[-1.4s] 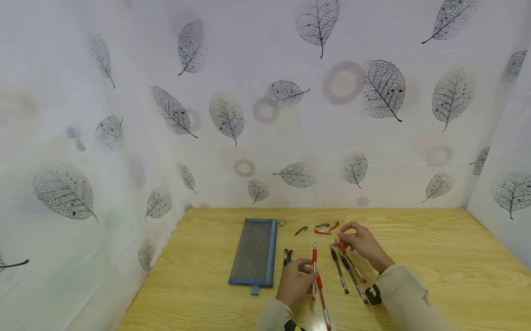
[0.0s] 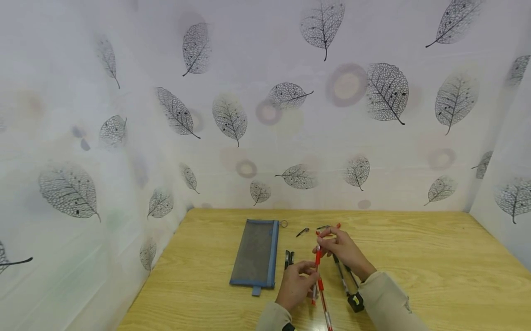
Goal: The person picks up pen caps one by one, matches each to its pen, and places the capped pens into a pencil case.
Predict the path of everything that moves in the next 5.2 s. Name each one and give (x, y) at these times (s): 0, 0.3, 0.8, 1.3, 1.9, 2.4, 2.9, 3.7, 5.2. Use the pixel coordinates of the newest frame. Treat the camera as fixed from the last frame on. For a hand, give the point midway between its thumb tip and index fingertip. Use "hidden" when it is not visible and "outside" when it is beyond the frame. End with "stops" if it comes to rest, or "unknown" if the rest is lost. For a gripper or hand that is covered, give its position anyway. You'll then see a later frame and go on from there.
red gel pen: (316, 274) (314, 276) (313, 282) (314, 282) (315, 286) (312, 285) (308, 282) (302, 281) (304, 276)
red pen cap: (319, 245) (318, 246) (313, 251) (315, 251) (314, 254) (312, 257) (310, 256) (306, 260) (305, 259)
left hand: (319, 270) (320, 271) (319, 277) (320, 278) (321, 280) (316, 278) (310, 274) (303, 271) (324, 283)
right hand: (318, 240) (316, 242) (312, 247) (315, 249) (314, 252) (310, 250) (307, 249) (303, 253) (324, 235)

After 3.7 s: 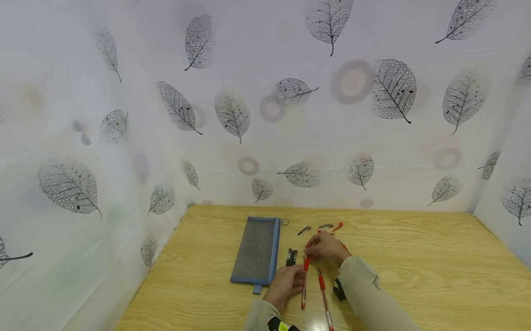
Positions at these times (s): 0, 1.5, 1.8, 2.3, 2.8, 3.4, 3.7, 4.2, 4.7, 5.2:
left hand: (305, 270) (326, 282) (327, 288) (327, 291) (326, 294) (324, 298) (325, 299) (326, 299) (327, 298) (326, 292)
right hand: (305, 252) (327, 234) (336, 232) (340, 233) stops

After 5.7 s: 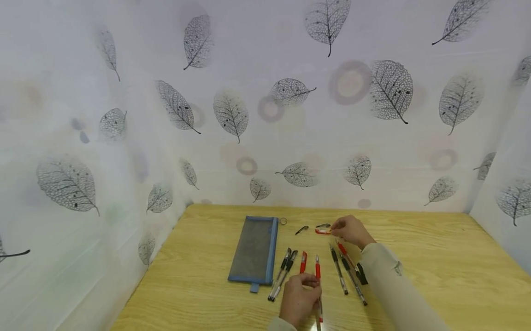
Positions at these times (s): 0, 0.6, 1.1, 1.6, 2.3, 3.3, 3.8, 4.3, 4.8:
red pen cap: (323, 232) (320, 231) (320, 233) (322, 231) (329, 228) (326, 249) (326, 255) (326, 258) (323, 268)
right hand: (331, 232) (321, 231) (321, 236) (322, 233) (325, 230) (327, 246) (326, 249) (325, 254) (323, 261)

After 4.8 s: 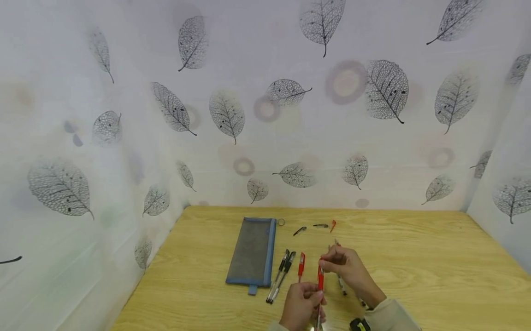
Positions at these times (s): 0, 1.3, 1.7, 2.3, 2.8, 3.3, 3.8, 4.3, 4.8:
red gel pen: (320, 299) (324, 300) (326, 300) (320, 292) (317, 287) (315, 283) stops
red pen cap: (321, 269) (323, 271) (323, 272) (322, 262) (317, 258) (315, 258) stops
left hand: (326, 294) (330, 299) (331, 297) (326, 288) (321, 281) (318, 276) (313, 275) (316, 275) (319, 274)
right hand: (321, 262) (324, 266) (323, 267) (321, 255) (315, 250) (313, 253) (312, 256) (312, 256) (320, 244)

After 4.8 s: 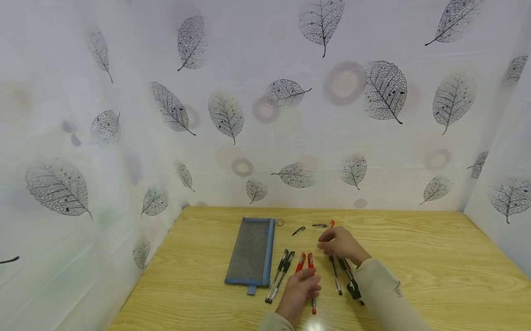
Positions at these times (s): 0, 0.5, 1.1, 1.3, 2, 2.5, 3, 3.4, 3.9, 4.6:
red gel pen: (313, 285) (309, 274) stops
left hand: (318, 273) (333, 265) (336, 268) (336, 268) (333, 270) (336, 271) stops
right hand: (319, 244) (343, 232) (353, 229) (354, 229) (355, 229) (357, 229) (358, 229) stops

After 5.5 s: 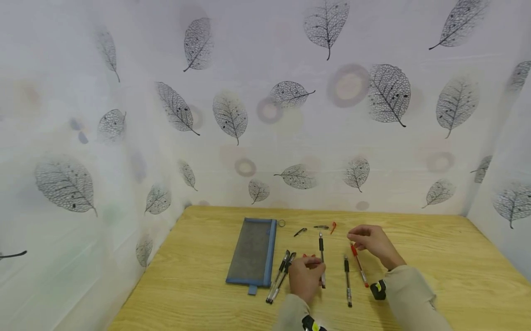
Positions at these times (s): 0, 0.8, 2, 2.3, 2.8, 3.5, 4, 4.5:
black gel pen: (322, 260) (304, 270) (301, 275) (300, 274) (299, 275) (303, 279) stops
black pen cap: (300, 232) (300, 232) (305, 239) (305, 239) (308, 238) (314, 236) (313, 242) (313, 248)
left hand: (324, 264) (306, 275) (303, 282) (302, 280) (301, 280) (303, 282) (305, 283) (308, 284)
right hand: (348, 235) (313, 232) (309, 242) (309, 243) (311, 241) (320, 235) (318, 238) (314, 241)

